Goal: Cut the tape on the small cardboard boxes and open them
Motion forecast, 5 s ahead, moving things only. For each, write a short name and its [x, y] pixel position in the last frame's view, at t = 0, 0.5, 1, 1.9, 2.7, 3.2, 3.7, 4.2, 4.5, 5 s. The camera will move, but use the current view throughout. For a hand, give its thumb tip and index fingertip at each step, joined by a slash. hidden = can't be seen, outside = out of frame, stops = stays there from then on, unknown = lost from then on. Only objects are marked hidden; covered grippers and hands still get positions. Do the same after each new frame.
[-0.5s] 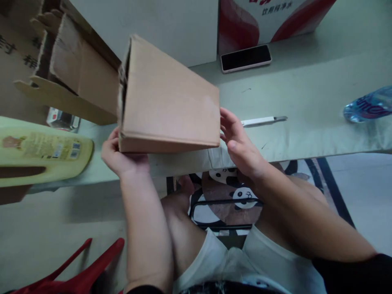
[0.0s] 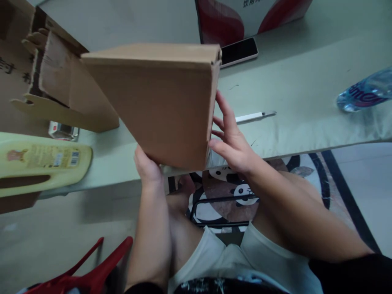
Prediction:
small brown cardboard box: [165, 102] [183, 91] [176, 136] [184, 138] [187, 135] [201, 136] [222, 133] stops
white utility knife: [252, 118] [252, 118] [252, 118] [252, 118] [252, 118] [252, 102] [307, 190] [317, 175] [331, 182] [317, 184]
left hand: [138, 140]/[151, 135] [165, 135]/[185, 137] [138, 147]/[131, 129] [157, 142]/[162, 135] [153, 145]/[162, 137] [175, 147]/[176, 138] [195, 151]/[193, 131] stops
right hand: [207, 146]/[206, 97] [232, 138]/[217, 99] [213, 140]/[199, 121] [220, 148]/[203, 126] [235, 132]/[221, 125] [247, 116]/[243, 109] [291, 204]/[280, 203] [322, 173]/[298, 187] [311, 174]/[286, 184] [309, 181]/[287, 192]

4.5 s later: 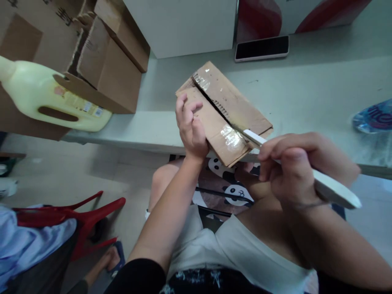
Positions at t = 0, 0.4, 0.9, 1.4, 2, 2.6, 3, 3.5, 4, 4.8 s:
white utility knife: [297, 165] [285, 164] [330, 173] [326, 145] [286, 122] [280, 124] stops
left hand: [197, 119]/[201, 107] [196, 118]/[200, 108] [196, 117]/[200, 105] [195, 119]/[201, 107] [223, 126]/[230, 117] [231, 133]/[235, 115] [235, 134]/[244, 117] [237, 122]/[238, 123] [241, 123]/[240, 124] [240, 128]/[242, 130]
right hand: [276, 145]/[258, 158] [273, 150]/[256, 163] [344, 155]/[305, 175] [375, 147]/[326, 159] [266, 122]/[267, 122] [262, 121]/[263, 124] stops

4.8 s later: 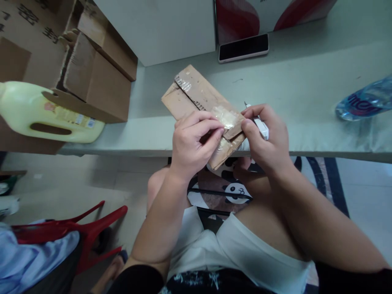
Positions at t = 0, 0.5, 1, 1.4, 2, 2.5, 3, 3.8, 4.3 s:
small brown cardboard box: [203, 113] [204, 112] [203, 110] [205, 111] [196, 119] [193, 120] [189, 123] [192, 118] [188, 111]
white utility knife: [259, 124] [259, 124] [260, 124] [278, 101] [258, 107] stops
left hand: [222, 129]/[224, 131] [223, 133]/[224, 133] [223, 137]/[233, 122] [222, 138]/[225, 132] [211, 144]/[211, 137] [203, 147]/[208, 137] [155, 138]/[160, 123] [147, 133]/[164, 133] [131, 131]/[159, 128]
right hand: [242, 121]/[244, 124] [243, 120]/[244, 123] [243, 121]/[244, 123] [269, 106]/[258, 110] [239, 120]/[240, 122] [233, 122]/[230, 132] [229, 123]/[224, 119] [214, 144]/[218, 118] [220, 137]/[222, 119]

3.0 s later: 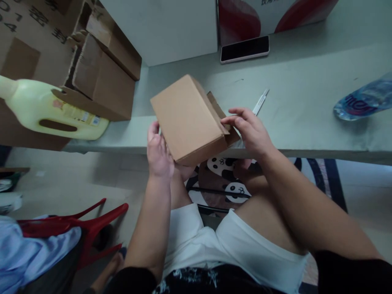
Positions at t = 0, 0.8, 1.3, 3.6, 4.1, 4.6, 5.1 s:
small brown cardboard box: [191, 121] [194, 116] [190, 109] hidden [186, 141] [190, 131] [197, 87]
left hand: [159, 134]/[163, 120] [151, 130]/[166, 131] [137, 127]/[162, 125] unknown
right hand: [230, 121]/[224, 117] [214, 141]/[219, 116] [220, 134]/[223, 118] unknown

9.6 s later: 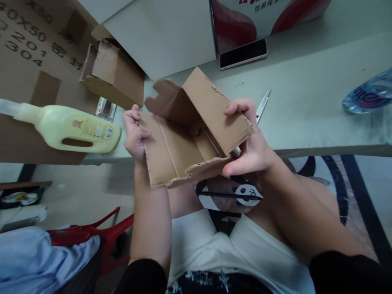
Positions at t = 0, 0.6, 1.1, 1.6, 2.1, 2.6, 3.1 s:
small brown cardboard box: [193, 131] [200, 124] [202, 126] [183, 139] [194, 117] [193, 121] [193, 122]
left hand: [149, 136]/[134, 122] [172, 121]/[157, 102] [174, 121]/[179, 111] [153, 137]/[150, 127] [171, 131]/[183, 130] [178, 134]/[173, 117] [187, 133]/[191, 121]
right hand: [221, 178]/[220, 117] [227, 130]/[213, 120] [232, 122]/[220, 118] [212, 124]/[209, 133] [228, 124]/[212, 116] [212, 133]/[206, 131] [214, 135]/[207, 133]

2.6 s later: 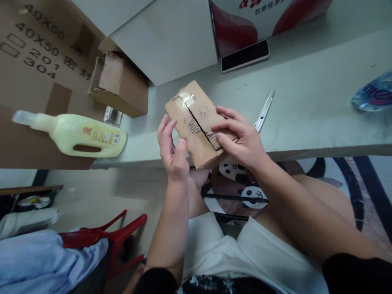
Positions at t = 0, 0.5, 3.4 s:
white utility knife: [264, 113] [264, 113] [224, 143]
left hand: [183, 138]/[178, 122] [192, 137]/[195, 124] unknown
right hand: [217, 136]/[211, 134] [219, 137]/[212, 136] [223, 153]/[214, 142]

